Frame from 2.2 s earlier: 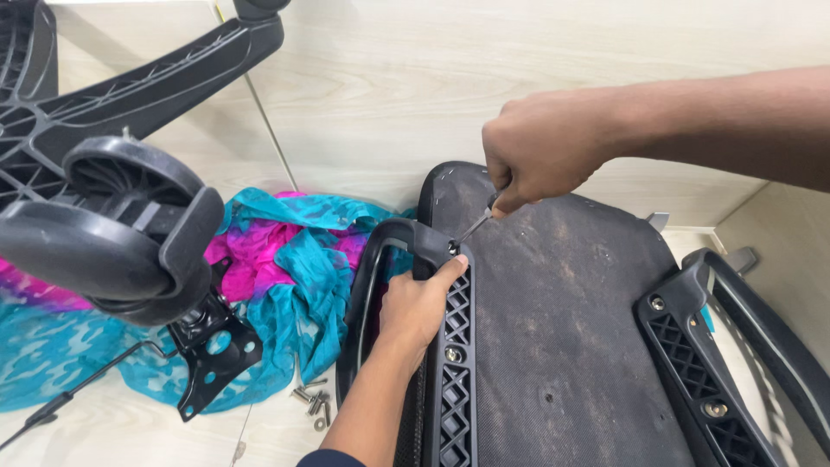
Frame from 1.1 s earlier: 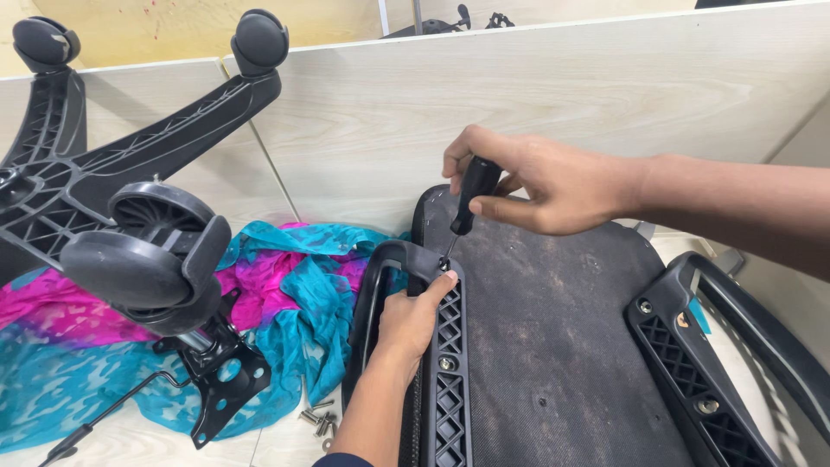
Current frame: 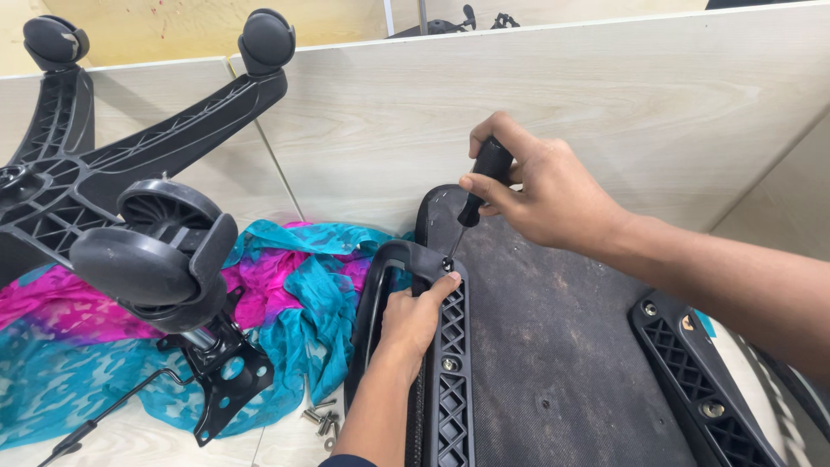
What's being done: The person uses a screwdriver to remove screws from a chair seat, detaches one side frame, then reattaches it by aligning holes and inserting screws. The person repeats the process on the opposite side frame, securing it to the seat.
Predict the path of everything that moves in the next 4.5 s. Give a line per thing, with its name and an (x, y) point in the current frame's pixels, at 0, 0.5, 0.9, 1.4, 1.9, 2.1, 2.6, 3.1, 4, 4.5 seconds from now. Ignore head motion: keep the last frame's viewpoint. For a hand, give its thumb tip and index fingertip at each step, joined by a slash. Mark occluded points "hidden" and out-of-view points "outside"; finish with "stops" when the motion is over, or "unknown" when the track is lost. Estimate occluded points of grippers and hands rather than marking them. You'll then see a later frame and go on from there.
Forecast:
black-handled screwdriver: (472, 208) (477, 210) (484, 217) (502, 240) (502, 244) (503, 248) (499, 255) (494, 237) (491, 248) (487, 246)
left hand: (455, 279)/(449, 296) (451, 279)/(448, 297) (449, 276)/(445, 296) (453, 276)/(441, 293) (455, 280)/(432, 303) (455, 284)/(419, 304) (455, 278)/(440, 301) (453, 279)/(439, 300) (456, 280)/(419, 302) (454, 282)/(421, 304)
right hand: (469, 182)/(480, 156) (485, 186)/(489, 160) (495, 209)/(502, 193) (527, 253)/(481, 237) (511, 251)/(488, 244) (530, 249)/(512, 243) (519, 277)/(510, 252) (518, 245)/(501, 217) (516, 238)/(505, 227) (500, 254)/(541, 243)

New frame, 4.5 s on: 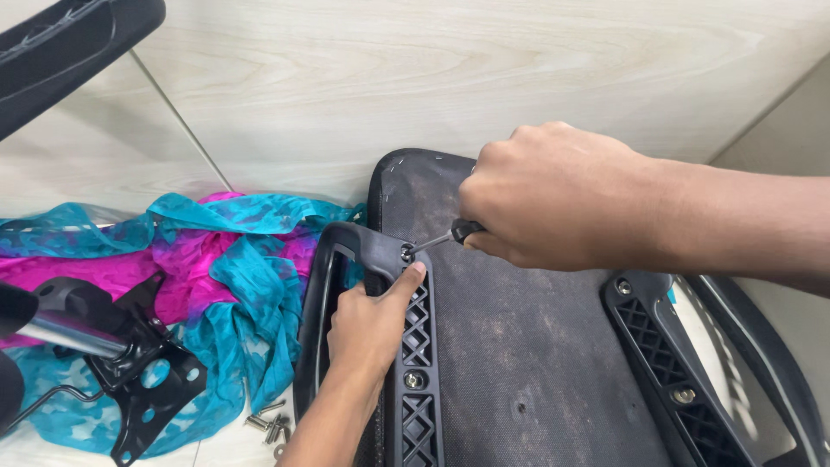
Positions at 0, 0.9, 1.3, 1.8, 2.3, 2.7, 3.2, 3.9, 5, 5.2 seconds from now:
black-handled screwdriver: (462, 231) (470, 247) (467, 227) (472, 233) (456, 241) (461, 236) (463, 238) (477, 252) (582, 372) (575, 372)
left hand: (422, 269)/(386, 292) (423, 271)/(378, 297) (425, 282)/(382, 303) (426, 287)/(399, 298) (422, 294)/(414, 294) (424, 290)/(408, 291) (424, 292)/(402, 290) (424, 292)/(379, 302) (447, 391)/(363, 364) (448, 392)/(363, 362)
right hand: (477, 240)/(527, 227) (469, 253)/(508, 254) (509, 225)/(503, 211) (507, 245)/(461, 215) (497, 233)/(482, 219) (462, 251)/(471, 224) (462, 242)/(481, 241) (477, 263)/(523, 276) (570, 389)/(570, 419) (564, 388)/(569, 415)

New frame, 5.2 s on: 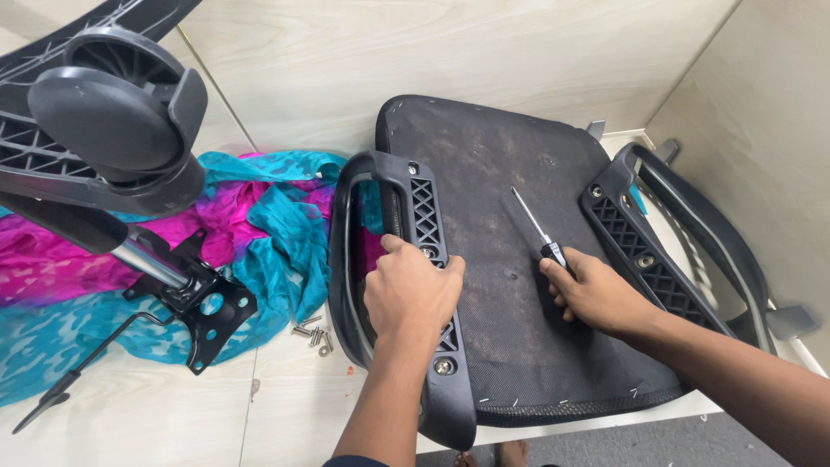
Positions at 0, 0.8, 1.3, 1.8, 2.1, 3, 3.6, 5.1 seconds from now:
black-handled screwdriver: (551, 250) (628, 245) (661, 247) (668, 262) (678, 269) (683, 293) (745, 270) (814, 226)
black chair seat: (512, 257) (512, 257) (512, 257) (512, 257) (512, 257) (495, 234) (485, 225) (512, 221)
black plastic armrest frame: (648, 256) (648, 256) (629, 266) (623, 264) (626, 255) (629, 268) (670, 246) (731, 215)
black plastic armrest frame: (428, 254) (428, 254) (428, 254) (428, 254) (428, 254) (413, 234) (400, 231) (414, 234)
left hand: (455, 259)/(390, 252) (521, 266)/(463, 232) (594, 299)/(557, 276) (629, 321)/(625, 320) (663, 347)/(658, 341) (643, 352)/(629, 364) (653, 341)/(604, 351) (662, 314)/(658, 321)
right hand: (544, 262)/(551, 285) (610, 258)/(609, 276) (639, 285)/(671, 279) (642, 284)/(654, 294) (649, 290)/(656, 299) (656, 322)/(652, 316) (717, 294)/(703, 295) (784, 234)/(767, 251)

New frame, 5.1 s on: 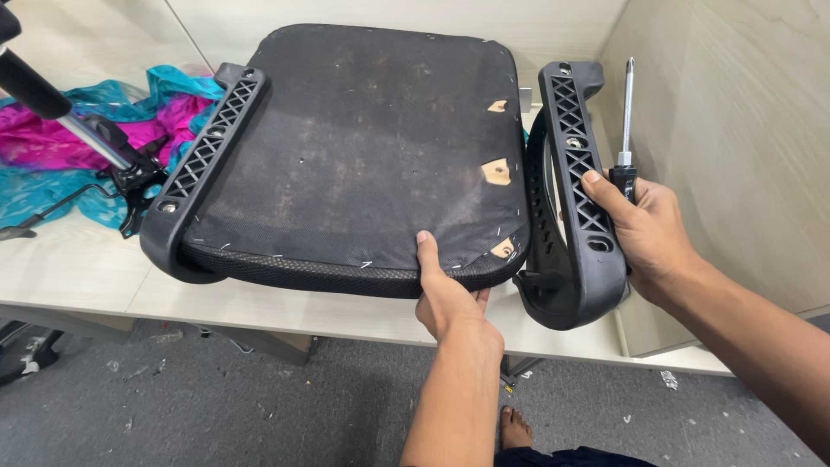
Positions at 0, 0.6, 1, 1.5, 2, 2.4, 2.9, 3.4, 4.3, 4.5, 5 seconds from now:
black-handled screwdriver: (624, 169) (574, 152) (553, 149) (564, 173) (571, 174) (577, 175) (580, 175) (576, 178) (562, 188) stops
black plastic armrest frame: (576, 162) (532, 151) (520, 150) (514, 158) (526, 157) (534, 155) (533, 158) (526, 166) (510, 171) (513, 171) (516, 167)
left hand: (422, 233)/(461, 256) (428, 227)/(469, 255) (436, 228)/(465, 278) (429, 226)/(469, 261) (430, 225)/(465, 261) (434, 226)/(469, 264) (434, 231)/(487, 255) (470, 235)/(461, 256) (495, 257)/(470, 264) (497, 257)/(469, 264) (499, 260)/(465, 260)
right hand: (591, 176)/(580, 196) (546, 160)/(537, 181) (533, 156)/(554, 163) (529, 158)/(541, 213) (526, 171)/(524, 205) (534, 167)/(522, 191) (530, 173)/(529, 205) (521, 182)/(524, 208) (509, 189)/(517, 218) stops

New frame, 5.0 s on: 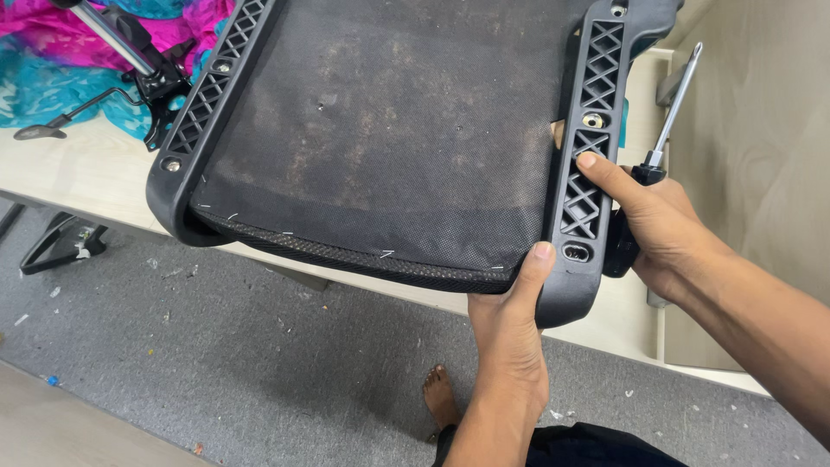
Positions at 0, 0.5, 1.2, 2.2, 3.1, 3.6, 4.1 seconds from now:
black-handled screwdriver: (651, 167) (647, 165) (630, 169) (646, 167) (641, 151) (634, 148) (629, 154)
black chair seat: (396, 101) (391, 112) (406, 112) (416, 117) (394, 99) stops
left hand: (553, 252)/(507, 235) (549, 260)/(510, 246) (548, 256)/(508, 245) (551, 259)/(545, 247) (581, 280)/(565, 252) (573, 282)/(561, 251) (562, 288)/(554, 263)
right hand: (585, 160)/(580, 189) (574, 166)/(574, 190) (576, 166)/(564, 189) (591, 160)/(572, 163) (589, 146)/(570, 169) (587, 151)/(571, 164) (579, 154)/(570, 172)

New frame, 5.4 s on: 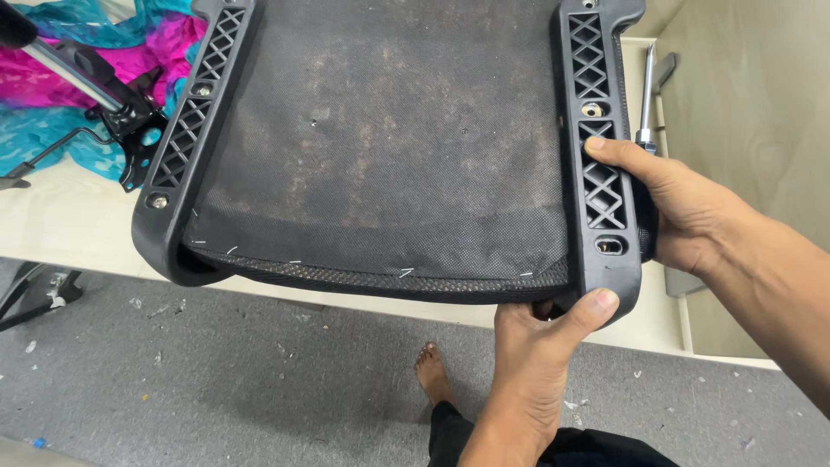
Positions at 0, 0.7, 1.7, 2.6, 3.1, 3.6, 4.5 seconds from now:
black-handled screwdriver: (645, 143) (645, 143) (636, 151) (629, 148) (632, 148) (635, 148) (631, 122)
black chair seat: (392, 117) (388, 114) (377, 128) (379, 142) (385, 142) (390, 136) (404, 108)
black plastic armrest frame: (202, 91) (195, 96) (178, 107) (177, 128) (188, 122) (191, 117) (209, 82)
left hand: (615, 302)/(588, 264) (518, 262)/(502, 261) (651, 308)/(458, 315) (631, 301)/(455, 261) (625, 302)/(459, 263) (599, 304)/(469, 267) (232, 314)/(227, 294)
right hand: (594, 149)/(575, 169) (590, 146)/(574, 167) (580, 151)/(564, 170) (573, 150)/(558, 160) (575, 152)/(561, 163) (576, 153)/(565, 162) (587, 139)/(576, 156)

